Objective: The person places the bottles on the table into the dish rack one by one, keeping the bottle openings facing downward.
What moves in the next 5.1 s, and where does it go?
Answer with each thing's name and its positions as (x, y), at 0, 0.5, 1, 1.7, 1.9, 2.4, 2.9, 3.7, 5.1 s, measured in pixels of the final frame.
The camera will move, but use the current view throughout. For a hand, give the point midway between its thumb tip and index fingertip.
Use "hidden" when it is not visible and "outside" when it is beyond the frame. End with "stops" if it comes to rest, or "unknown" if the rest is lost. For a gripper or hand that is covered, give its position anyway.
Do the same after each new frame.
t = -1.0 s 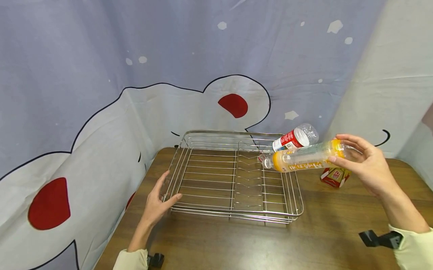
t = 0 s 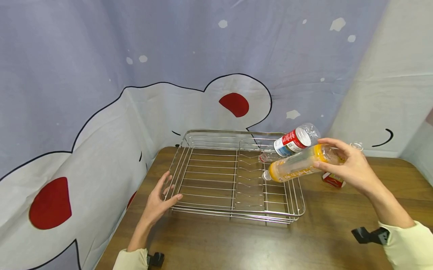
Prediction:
clear bottle with orange label: (302, 164) (295, 165) (294, 165) (294, 168) (294, 168) (292, 165) (291, 164) (295, 168) (293, 170)
right hand: (312, 153) (301, 155) (305, 154) (304, 159) (305, 160) (306, 158) (303, 153) (305, 159) (357, 158)

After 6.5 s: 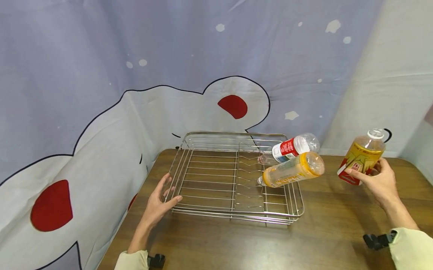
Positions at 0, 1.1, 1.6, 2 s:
wide bottle with yellow and red label: (362, 157) (383, 140) (371, 146) hidden
left hand: (173, 184) (166, 180) (171, 176) (184, 178)
right hand: (351, 163) (368, 143) (352, 145) (324, 153)

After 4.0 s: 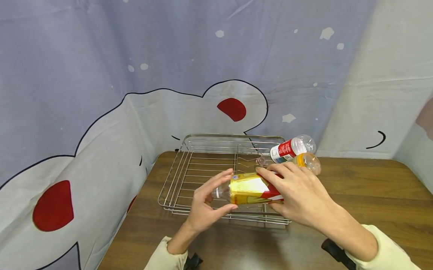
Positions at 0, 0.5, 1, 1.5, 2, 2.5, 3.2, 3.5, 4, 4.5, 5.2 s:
wide bottle with yellow and red label: (253, 188) (249, 183) (252, 184) (250, 185) (251, 184) (283, 177) (310, 180) (308, 188) (301, 195) (293, 196) (290, 197)
left hand: (232, 191) (223, 188) (223, 189) (221, 189) (218, 187) (184, 175) (164, 175) (168, 177) (174, 178) stops
right hand: (260, 185) (261, 182) (275, 179) (272, 177) (273, 178) (304, 174) (331, 179) (323, 183) (308, 189) (298, 190) (295, 194)

